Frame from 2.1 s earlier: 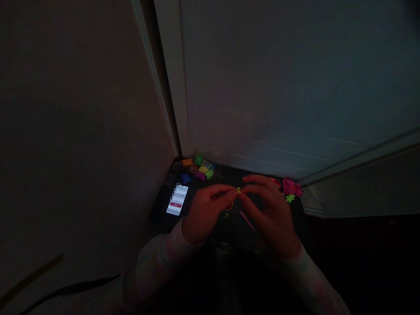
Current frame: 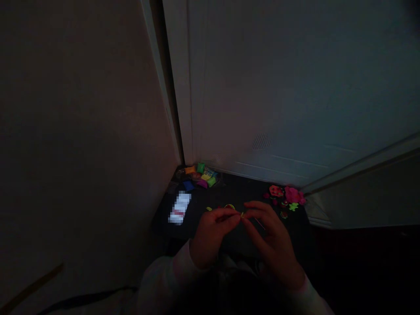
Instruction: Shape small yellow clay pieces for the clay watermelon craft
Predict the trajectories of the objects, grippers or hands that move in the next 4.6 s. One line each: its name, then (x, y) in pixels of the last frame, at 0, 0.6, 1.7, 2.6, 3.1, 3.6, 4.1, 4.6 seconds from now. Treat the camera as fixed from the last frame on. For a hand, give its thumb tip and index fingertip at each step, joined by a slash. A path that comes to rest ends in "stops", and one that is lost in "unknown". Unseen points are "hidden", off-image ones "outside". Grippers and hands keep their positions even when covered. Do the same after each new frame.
right hand: (244, 222)/(242, 218) (251, 226)/(247, 223) (248, 226)/(246, 222) (245, 227)/(244, 224) (247, 225)/(244, 224) (249, 224)/(246, 222) (251, 226)/(249, 223) (252, 225)/(250, 224)

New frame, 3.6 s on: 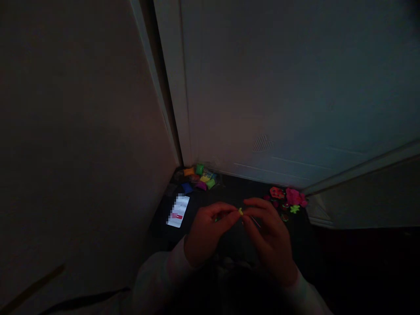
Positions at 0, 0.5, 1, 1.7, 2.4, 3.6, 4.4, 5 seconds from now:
small yellow clay piece: (241, 211) (243, 214) (244, 214) (244, 214) (242, 220) (242, 219) (243, 224) (243, 226)
left hand: (239, 214)/(241, 214) (239, 217)/(243, 215) (238, 215)/(241, 214) (240, 216)/(244, 222) (238, 223)/(242, 220) (241, 219)/(242, 219) (239, 224)/(240, 224) (237, 224)/(240, 224)
right hand: (245, 219)/(241, 218) (247, 221)/(244, 218) (248, 221)/(246, 219) (247, 225)/(246, 224) (244, 229)/(244, 225) (251, 221)/(248, 215) (245, 225)/(243, 220) (247, 229)/(242, 225)

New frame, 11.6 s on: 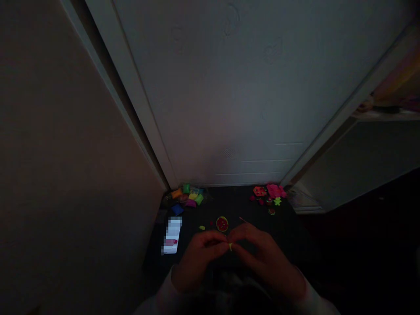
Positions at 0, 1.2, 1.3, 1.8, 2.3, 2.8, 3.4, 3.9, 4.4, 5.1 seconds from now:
right hand: (233, 247)/(228, 245) (232, 248)/(227, 246) (232, 248)/(226, 246) (232, 244)/(226, 240) (234, 242)/(227, 239) (232, 242)/(227, 237) (233, 241)/(227, 239) (231, 239)/(226, 241) stops

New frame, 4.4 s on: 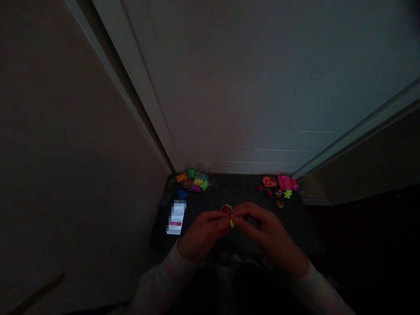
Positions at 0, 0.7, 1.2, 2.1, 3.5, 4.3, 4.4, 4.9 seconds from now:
small yellow clay piece: (232, 223) (231, 225) (229, 221) (228, 221) (221, 208) (227, 212) (226, 209) (224, 209)
left hand: (232, 221)/(231, 219) (231, 223)/(230, 219) (227, 220)/(228, 217) (228, 219)/(227, 215) (221, 208)/(220, 206) (227, 214)/(229, 213) (225, 214)/(227, 213) (223, 212)/(226, 212)
right hand: (233, 220)/(230, 223) (232, 221)/(229, 224) (232, 218)/(227, 219) (229, 220)/(225, 217) (223, 216)/(220, 214) (228, 221)/(225, 215) (228, 219)/(225, 214) (228, 214)/(225, 215)

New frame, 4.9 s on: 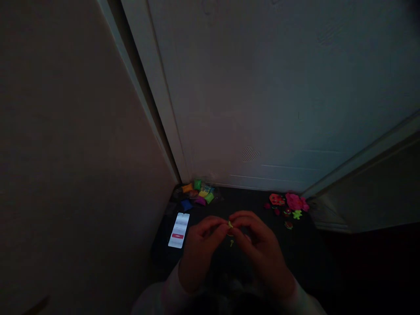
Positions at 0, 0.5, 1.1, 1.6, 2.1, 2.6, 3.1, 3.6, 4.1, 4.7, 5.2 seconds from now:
small yellow clay piece: (230, 225) (231, 226) (230, 224) (230, 225) (230, 225) (231, 226) (227, 228) (231, 233) (229, 234) (233, 229) (232, 228)
right hand: (233, 231)/(230, 232) (234, 233)/(231, 230) (232, 231)/(230, 229) (230, 232)/(229, 229) (233, 232)/(231, 228) (234, 229)/(231, 229) (245, 222)/(239, 223) (230, 232)/(229, 233) (231, 233)/(227, 234) (234, 226)/(232, 227) (233, 227)/(231, 226)

